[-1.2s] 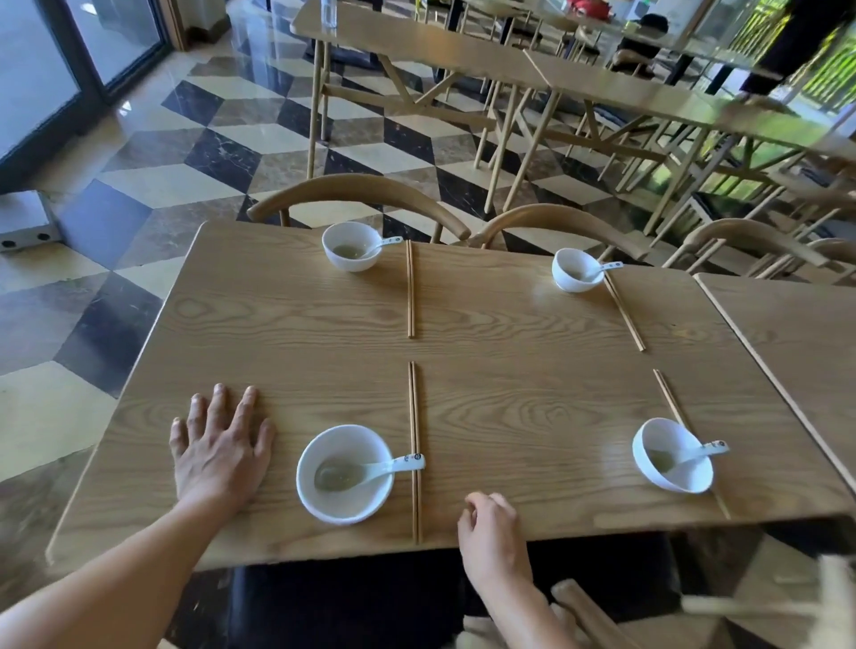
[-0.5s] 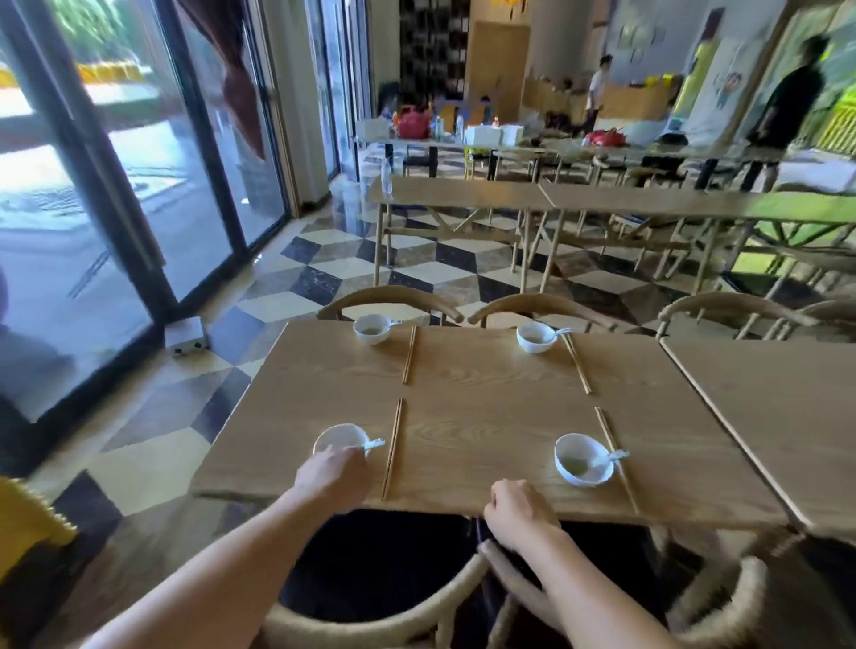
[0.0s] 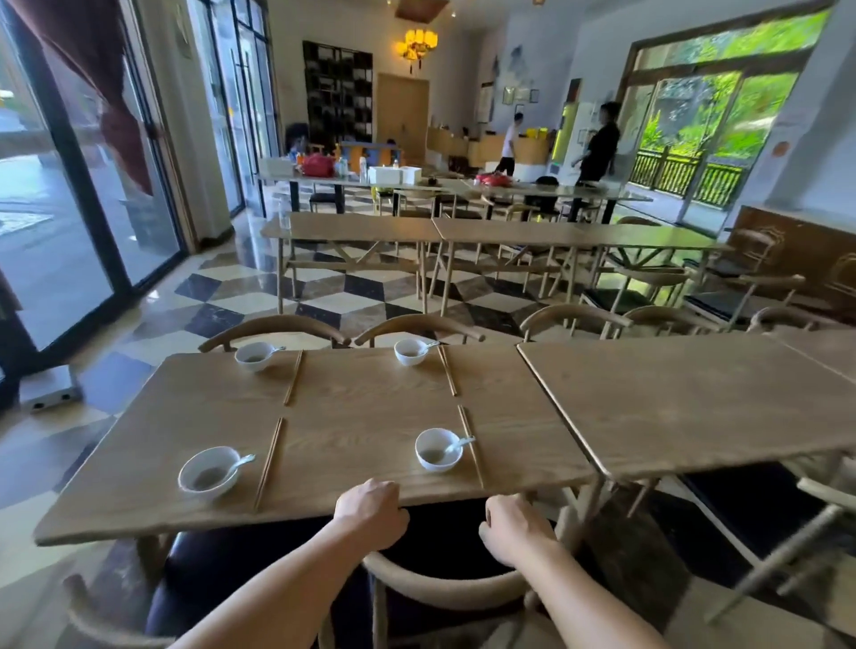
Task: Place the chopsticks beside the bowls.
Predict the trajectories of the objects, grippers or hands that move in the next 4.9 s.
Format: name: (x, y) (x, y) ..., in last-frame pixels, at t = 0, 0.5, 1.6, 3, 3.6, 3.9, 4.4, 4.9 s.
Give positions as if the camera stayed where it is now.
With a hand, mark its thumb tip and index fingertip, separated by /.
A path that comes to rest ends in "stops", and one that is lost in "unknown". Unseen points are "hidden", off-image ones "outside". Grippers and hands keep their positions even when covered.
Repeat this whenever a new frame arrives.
left hand: (396, 507)/(390, 510) (441, 472)/(434, 476) (409, 454)/(373, 442) stops
right hand: (487, 517)/(493, 527) (524, 467)/(528, 477) (476, 452)/(480, 444) (474, 458)/(474, 456) (474, 456)/(474, 454) (474, 458)/(474, 455) (477, 450)/(478, 451) (464, 411)/(470, 413)

